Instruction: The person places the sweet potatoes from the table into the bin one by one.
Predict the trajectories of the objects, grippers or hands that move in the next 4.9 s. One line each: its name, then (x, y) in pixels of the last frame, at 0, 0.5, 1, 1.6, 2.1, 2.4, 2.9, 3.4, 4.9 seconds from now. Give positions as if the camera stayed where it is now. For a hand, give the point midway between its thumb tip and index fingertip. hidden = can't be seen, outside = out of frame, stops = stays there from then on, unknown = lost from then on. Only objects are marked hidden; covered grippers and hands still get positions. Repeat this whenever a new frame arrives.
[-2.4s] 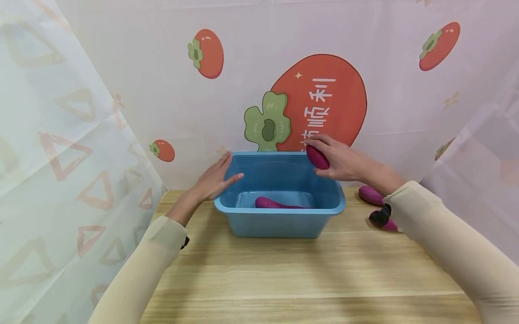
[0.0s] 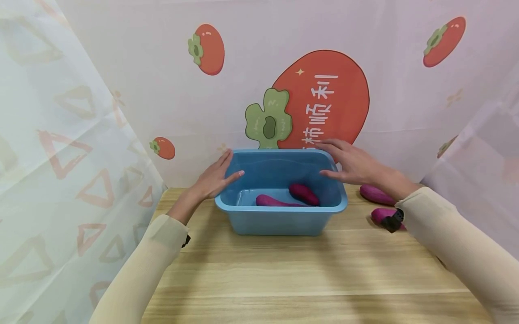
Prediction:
right hand: (320, 161) (330, 164) (340, 169) (353, 174) (360, 179) (364, 183) (371, 190) (377, 196) (382, 212)

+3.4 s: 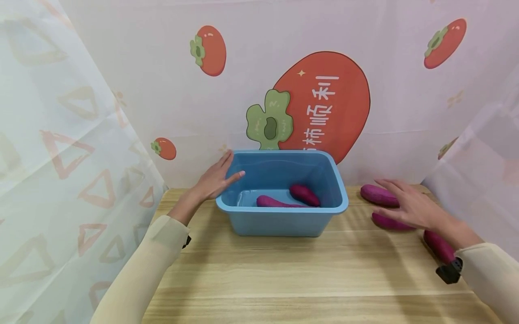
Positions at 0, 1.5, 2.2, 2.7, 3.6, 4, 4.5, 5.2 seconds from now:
long purple sweet potato: (397, 223) (397, 223) (397, 223) (397, 223) (399, 216) stops
right hand: (378, 197) (383, 213) (385, 216) (384, 217) (382, 219) (382, 220) (382, 219) (384, 216)

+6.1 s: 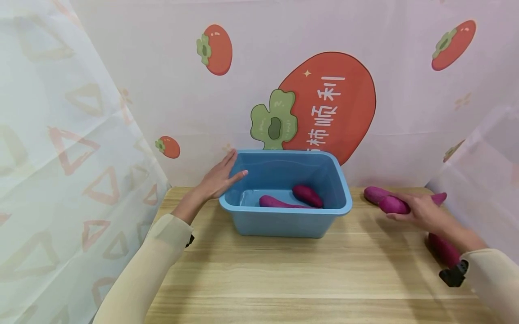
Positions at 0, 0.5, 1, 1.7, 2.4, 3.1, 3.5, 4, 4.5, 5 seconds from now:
long purple sweet potato: (409, 204) (407, 197) (404, 190) (401, 183) (394, 177) (383, 171) (376, 167) (367, 162) (353, 160) (338, 159)
right hand: (391, 207) (388, 200) (385, 195) (384, 188) (376, 182) (363, 177) (355, 175) (345, 172) (332, 170) (317, 169)

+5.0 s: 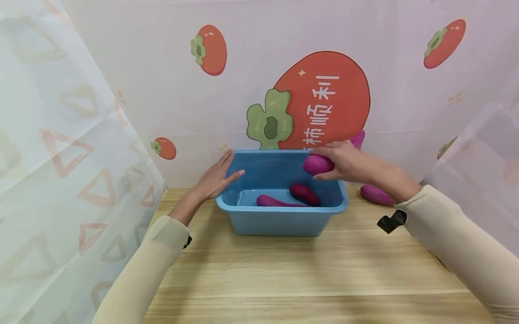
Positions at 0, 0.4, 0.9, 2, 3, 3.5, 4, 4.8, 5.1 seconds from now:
long purple sweet potato: (333, 157) (320, 159) (307, 164) (296, 185) (284, 201) stops
right hand: (313, 167) (300, 170) (287, 175) (276, 183) (287, 171) (297, 169) (310, 167) (335, 170) (344, 172)

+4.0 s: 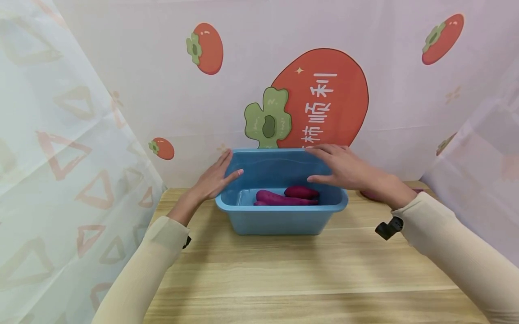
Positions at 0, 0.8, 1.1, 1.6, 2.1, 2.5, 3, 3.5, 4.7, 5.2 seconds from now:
right hand: (309, 166) (334, 168) (343, 170) (359, 175) (372, 183) (382, 191) (393, 200) (403, 207) (422, 222) (425, 228)

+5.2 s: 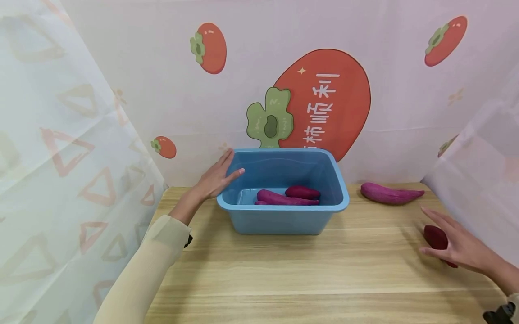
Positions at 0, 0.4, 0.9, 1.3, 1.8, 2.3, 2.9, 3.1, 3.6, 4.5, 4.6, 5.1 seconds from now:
short dark red sweet potato: (440, 245) (440, 245) (440, 245) (440, 245) (440, 245) (437, 243) (436, 242) (437, 240) (436, 234) (432, 217) (432, 216) (428, 208)
right hand: (425, 230) (426, 234) (427, 238) (424, 239) (423, 238) (423, 237) (425, 237) (425, 235) (426, 230) (424, 213) (423, 212) (419, 205)

